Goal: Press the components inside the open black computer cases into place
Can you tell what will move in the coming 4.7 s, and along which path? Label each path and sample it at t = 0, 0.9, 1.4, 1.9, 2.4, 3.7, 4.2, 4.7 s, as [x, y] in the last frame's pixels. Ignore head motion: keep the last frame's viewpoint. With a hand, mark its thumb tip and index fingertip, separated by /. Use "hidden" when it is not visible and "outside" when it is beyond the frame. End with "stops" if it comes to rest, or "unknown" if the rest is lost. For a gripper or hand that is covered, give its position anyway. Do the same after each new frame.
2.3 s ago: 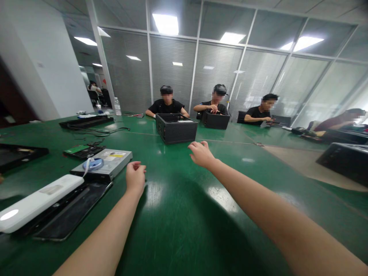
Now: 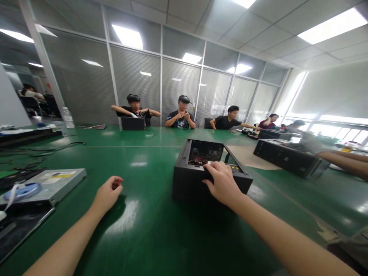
open black computer case with red card: [210, 172] [202, 218] [202, 218] [202, 218] [180, 204] [156, 135] stops
left hand: [122, 186]/[122, 182] [124, 190]/[125, 187] [125, 190]/[126, 187] [124, 191]/[126, 188] [103, 185]/[103, 182] [115, 185]/[117, 183] [123, 188]/[124, 185] [124, 186]/[124, 183]
right hand: [206, 179]/[203, 169] [181, 187]/[179, 179] [182, 182]/[180, 177] [176, 185]/[176, 177] [189, 220]/[166, 201] [191, 189]/[188, 181] [198, 184]/[194, 176] [196, 177]/[195, 165]

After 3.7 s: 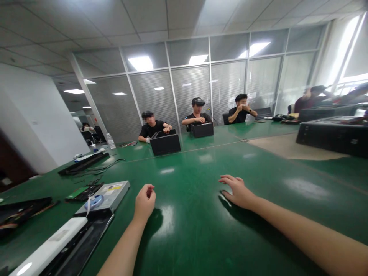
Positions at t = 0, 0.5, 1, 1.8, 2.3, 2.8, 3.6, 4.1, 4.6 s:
open black computer case with turquoise fan: [202, 130] [202, 130] [202, 130] [233, 158] [233, 216] [238, 224] [238, 224] [238, 224] [214, 213]
left hand: [154, 192]/[155, 189] [161, 194]/[161, 190] [161, 192]/[160, 189] [162, 191]/[161, 189] [159, 191]/[157, 189] [160, 191]/[158, 189] [162, 194]/[162, 191] [162, 194]/[162, 191] [147, 190]/[145, 188]
right hand: [225, 191]/[219, 183] [231, 185]/[225, 176] [228, 178]/[225, 165] [236, 155]/[236, 153] [267, 246]/[260, 226] [210, 177]/[209, 170] [207, 175]/[205, 174] [207, 182]/[206, 175] [237, 258]/[204, 248]

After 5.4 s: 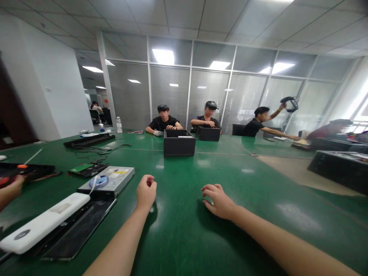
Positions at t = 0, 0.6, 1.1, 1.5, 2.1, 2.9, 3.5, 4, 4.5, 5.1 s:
open black computer case with red card: [209, 133] [209, 133] [268, 167] [257, 190] [245, 237] [238, 238] [195, 159] [180, 138] stops
left hand: [154, 183]/[154, 179] [170, 192]/[171, 192] [170, 190]/[171, 190] [166, 188]/[167, 188] [168, 190]/[169, 192] outside [210, 182]/[214, 173] [184, 182]/[180, 180] [177, 187]/[173, 187] [183, 198]/[179, 198]
right hand: [206, 201]/[204, 198] [255, 192]/[252, 186] [250, 166]/[258, 158] [248, 208]/[250, 194] [229, 184]/[227, 181] [225, 160]/[227, 159] [269, 192]/[268, 190] [263, 193]/[259, 192] [254, 198]/[249, 194] [274, 196]/[271, 194]

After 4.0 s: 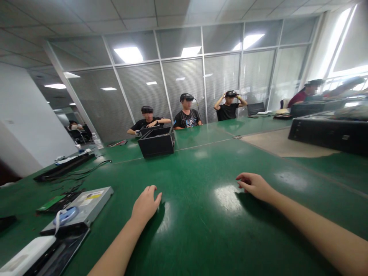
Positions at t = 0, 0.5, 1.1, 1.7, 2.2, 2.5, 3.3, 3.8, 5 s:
open black computer case with turquoise fan: [149, 135] [149, 135] [149, 135] [149, 135] [149, 135] [149, 135] [149, 135] [149, 135] [227, 181]
left hand: [159, 192]/[157, 191] [154, 199]/[151, 201] [159, 211]/[156, 211] [159, 211]/[157, 211] [169, 207]/[167, 207] [169, 206]/[167, 207] [169, 205]/[170, 206] [174, 205]/[175, 204] [149, 193]/[151, 192]
right hand: [239, 183]/[237, 181] [230, 191]/[226, 187] [251, 183]/[249, 181] [250, 184]/[249, 183] [254, 181]/[255, 180] unknown

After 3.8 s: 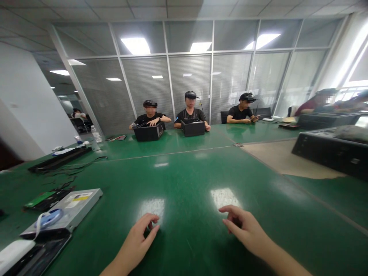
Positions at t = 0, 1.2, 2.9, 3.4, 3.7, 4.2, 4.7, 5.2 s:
open black computer case with turquoise fan: [193, 128] [209, 220] outside [159, 186] [150, 131] stops
left hand: [158, 228]/[160, 224] [133, 210]/[136, 207] unknown
right hand: [224, 221]/[219, 214] [216, 240]/[215, 228] [201, 226]/[210, 219] [275, 259]/[270, 250] unknown

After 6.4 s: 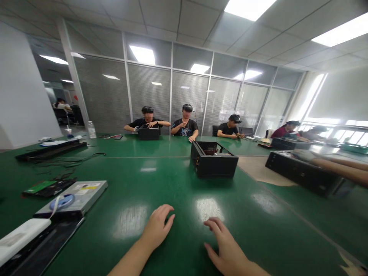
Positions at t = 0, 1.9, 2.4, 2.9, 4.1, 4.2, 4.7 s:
open black computer case with turquoise fan: [149, 133] [149, 133] [149, 133] [149, 133] [149, 133] [149, 133] [220, 196]
open black computer case with red card: [213, 159] [213, 159] [191, 247] [155, 155] [149, 141] stops
right hand: [210, 239]/[204, 221] [196, 190]/[197, 189] [199, 177]/[204, 177] [230, 214]/[230, 201] [210, 212]/[212, 197] [212, 207]/[214, 191] [208, 208]/[213, 197]

